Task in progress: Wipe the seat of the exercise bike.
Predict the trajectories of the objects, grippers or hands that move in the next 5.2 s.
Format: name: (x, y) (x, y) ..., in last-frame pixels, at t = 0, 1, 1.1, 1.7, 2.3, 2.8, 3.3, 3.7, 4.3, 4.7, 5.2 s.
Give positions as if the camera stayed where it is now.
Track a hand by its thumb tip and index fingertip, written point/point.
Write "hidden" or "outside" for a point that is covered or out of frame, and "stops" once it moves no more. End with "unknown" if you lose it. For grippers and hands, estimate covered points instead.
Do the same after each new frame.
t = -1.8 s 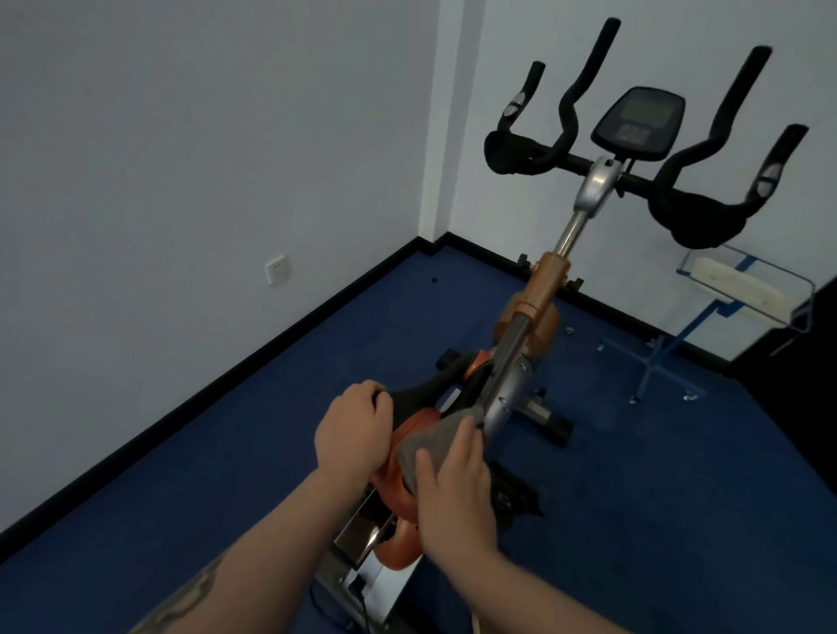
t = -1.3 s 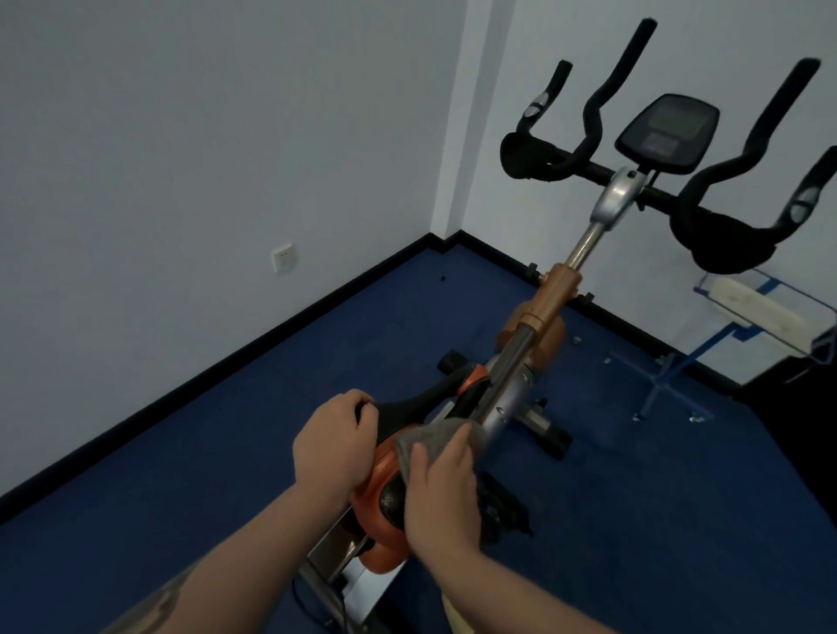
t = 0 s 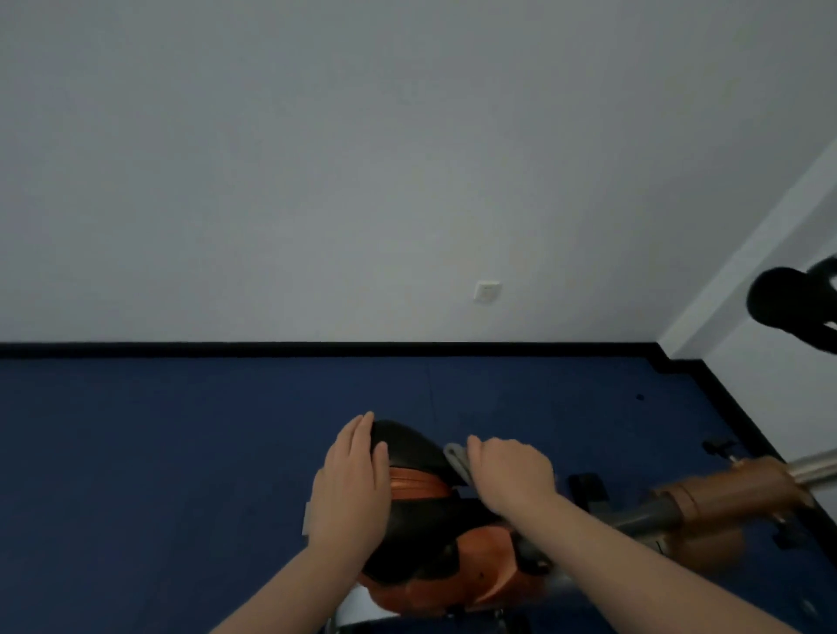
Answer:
gray cleaning cloth: (459, 460) (371, 424) (353, 448) (364, 458) (356, 431) (362, 426) (364, 427) (459, 450) (440, 480) (412, 499) (401, 515)
left hand: (379, 440)/(368, 408) (371, 504)/(342, 465) (376, 507)/(344, 469) (375, 509)/(354, 490) (378, 512)/(347, 474) (387, 523)/(353, 454) (384, 548)/(355, 438) (391, 500)/(402, 420) (400, 432)/(423, 420) (395, 434)/(422, 421) (393, 433)/(421, 422)
right hand: (471, 457)/(468, 437) (374, 416)/(377, 410) (350, 440)/(347, 426) (348, 453)/(342, 448) (353, 412)/(361, 424) (360, 426)/(356, 403) (366, 421)/(371, 407) (456, 454)/(461, 453) (388, 484)/(437, 454) (351, 500)/(402, 466) (333, 522)/(392, 486)

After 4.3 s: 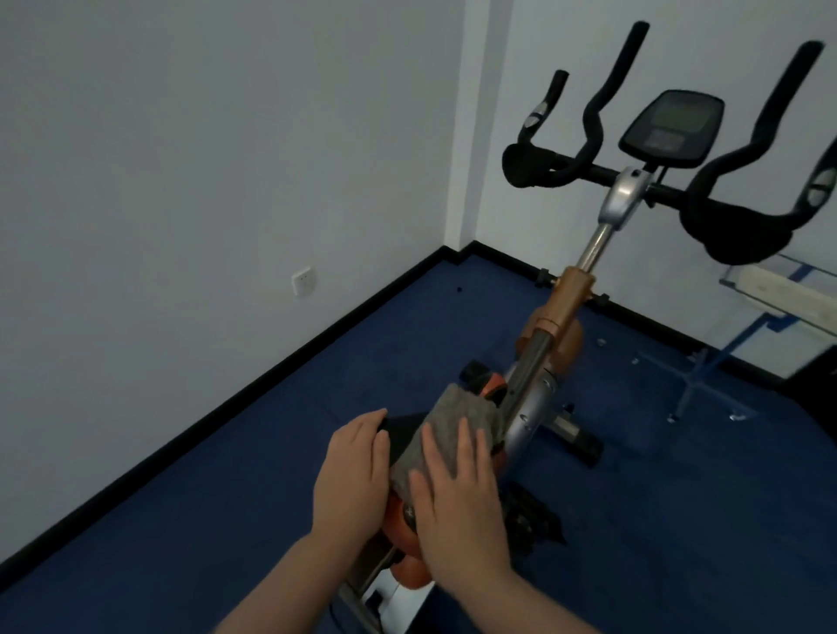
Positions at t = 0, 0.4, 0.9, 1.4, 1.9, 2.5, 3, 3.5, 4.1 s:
gray cleaning cloth: (447, 433) (438, 466) (438, 486) (441, 483) (457, 442) (469, 389) (449, 416) (407, 421) (352, 478)
left hand: (380, 431)/(386, 407) (379, 435)/(387, 409) (378, 437)/(387, 410) (386, 415)/(384, 419) (384, 413)/(393, 414) (378, 415)/(389, 410) (357, 443)/(342, 432) (399, 485)/(348, 468) (413, 506)/(356, 505)
right hand: (415, 473)/(428, 419) (393, 516)/(409, 451) (392, 548)/(412, 474) (424, 493)/(460, 443) (446, 435)/(492, 428) (472, 377)/(480, 366) (448, 401)/(448, 399) (406, 416)/(385, 406) (345, 475)/(316, 475)

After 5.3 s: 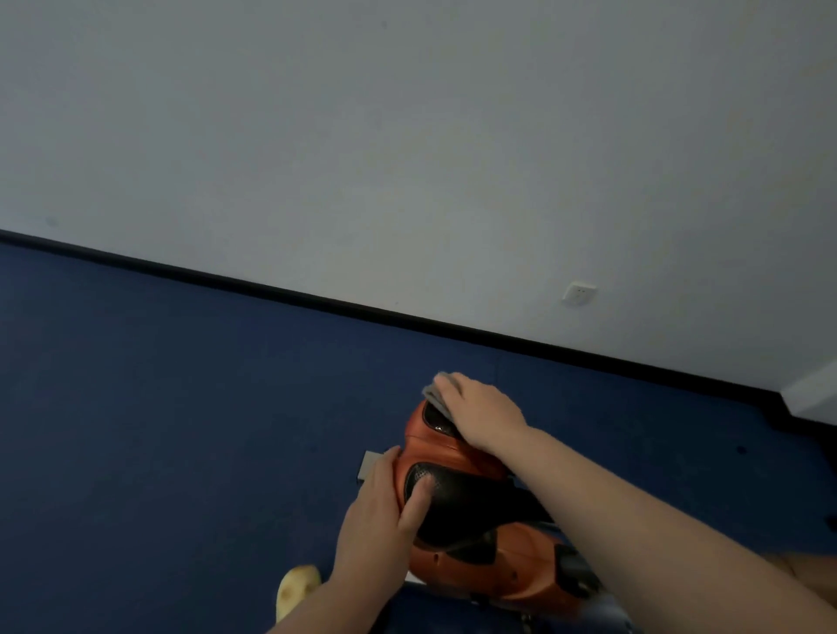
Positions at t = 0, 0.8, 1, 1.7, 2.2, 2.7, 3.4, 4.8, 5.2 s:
gray cleaning cloth: (437, 399) (496, 458) (485, 443) (480, 458) (475, 470) (489, 475) (478, 479) (534, 482) (537, 467)
left hand: (431, 474)/(415, 446) (423, 520)/(421, 395) (412, 520)/(425, 394) (466, 382)/(483, 381) (484, 388)/(486, 414) (483, 387)/(488, 410) (481, 389)/(483, 415) (480, 387)/(489, 403) (473, 385)/(477, 397)
right hand: (440, 380)/(434, 382) (473, 482)/(467, 431) (478, 404)/(492, 381) (414, 447)/(456, 433) (428, 444)/(486, 440) (467, 450)/(521, 455) (405, 444)/(463, 452) (501, 451)/(569, 487) (495, 433)/(496, 423)

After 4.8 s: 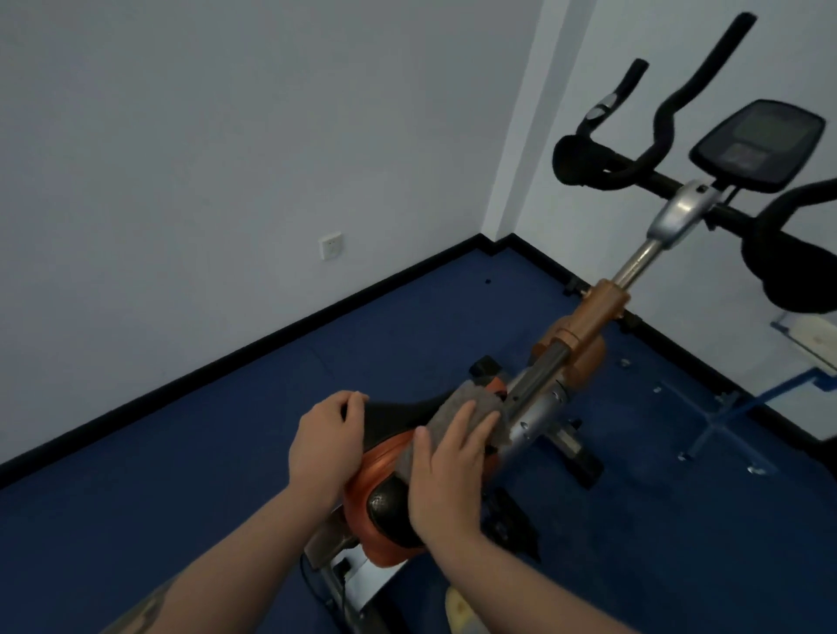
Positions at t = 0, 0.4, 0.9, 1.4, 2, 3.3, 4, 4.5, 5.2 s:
gray cleaning cloth: (452, 421) (444, 409) (431, 420) (383, 439) (365, 451) (389, 423) (362, 439) (427, 414) (465, 413)
left hand: (354, 390)/(370, 396) (348, 395)/(357, 400) (348, 415)/(333, 397) (359, 477)/(320, 450) (389, 500)/(335, 493) (396, 516)/(327, 497) (362, 466)/(331, 427) (367, 405)/(378, 396) (365, 405)/(382, 395)
right hand: (418, 424)/(470, 400) (401, 415)/(389, 406) (394, 418)/(390, 410) (362, 413)/(341, 397) (352, 450)/(322, 459) (360, 407)/(329, 413) (355, 420)/(339, 403) (406, 440)/(401, 393) (425, 425)/(461, 393)

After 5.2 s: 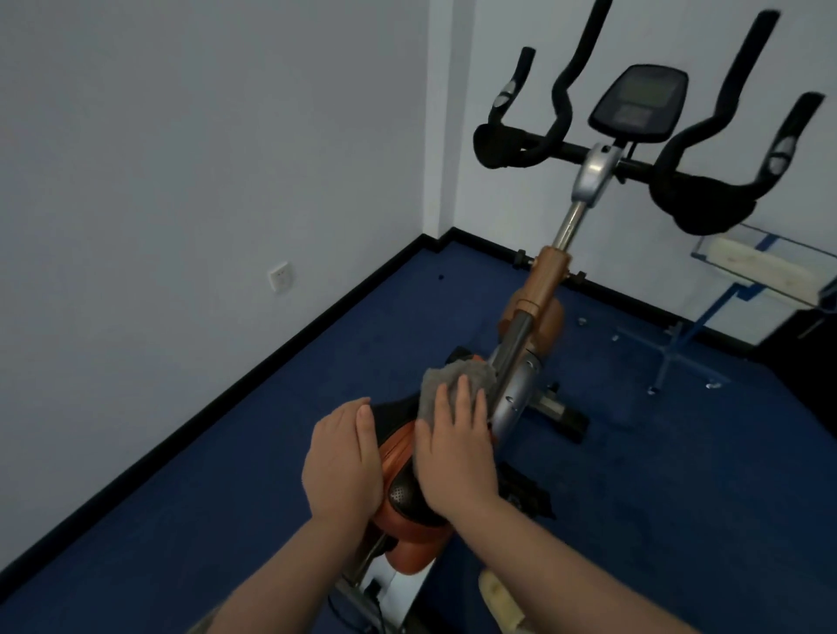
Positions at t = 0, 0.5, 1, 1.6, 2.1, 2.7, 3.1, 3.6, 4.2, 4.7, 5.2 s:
gray cleaning cloth: (455, 393) (438, 413) (439, 450) (430, 468) (436, 425) (441, 418) (448, 399) (458, 379) (437, 413) (407, 429) (387, 439)
left hand: (360, 409)/(373, 399) (349, 414)/(369, 402) (351, 416)/(369, 401) (351, 416)/(370, 400) (352, 415)/(370, 399) (353, 414)/(369, 401) (351, 409)/(369, 402) (345, 406)/(365, 400) (345, 406)/(361, 405) (361, 450)/(318, 438) (365, 473)/(330, 455)
right hand: (422, 414)/(447, 377) (410, 441)/(423, 404) (420, 458)/(457, 415) (391, 486)/(451, 443) (403, 433)/(440, 397) (411, 427)/(461, 393) (422, 403)/(476, 376) (427, 394)/(452, 356) (416, 394)/(408, 402) (370, 412)/(360, 409) (376, 437)/(332, 426)

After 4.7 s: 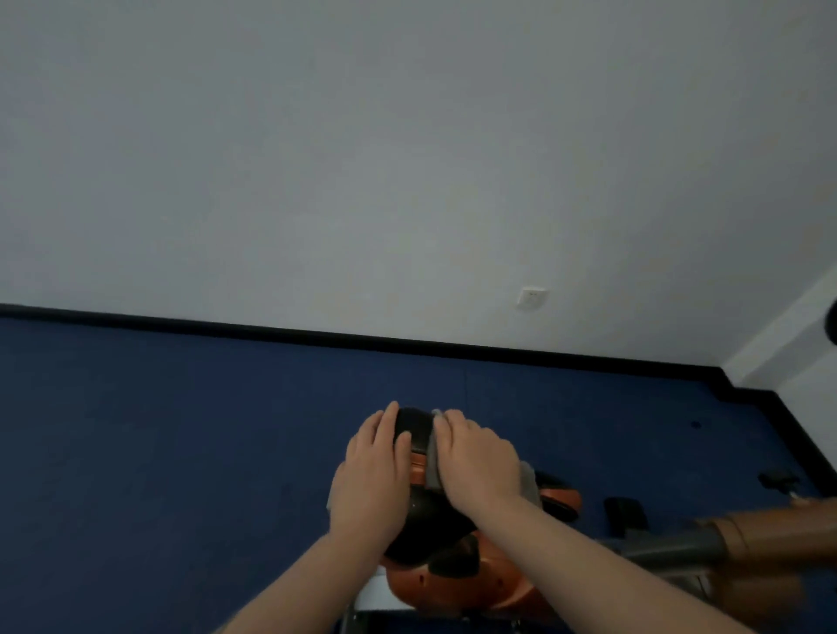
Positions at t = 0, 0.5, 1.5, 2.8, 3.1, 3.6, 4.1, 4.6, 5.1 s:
gray cleaning cloth: (451, 465) (422, 447) (387, 450) (464, 463) (418, 441) (491, 455) (519, 478) (476, 474) (476, 499)
left hand: (402, 433)/(393, 398) (384, 446)/(383, 413) (396, 487)/(361, 450) (409, 519)/(387, 418) (386, 430)/(403, 400) (432, 415)/(453, 420) (431, 412)/(455, 421) (421, 406)/(452, 416) (425, 421)/(452, 418)
right hand: (436, 421)/(440, 415) (414, 435)/(403, 399) (361, 419)/(362, 439) (461, 442)/(457, 412) (410, 426)/(410, 403) (473, 455)/(489, 439) (463, 465)/(512, 470) (429, 457)/(484, 462) (464, 476)/(522, 504)

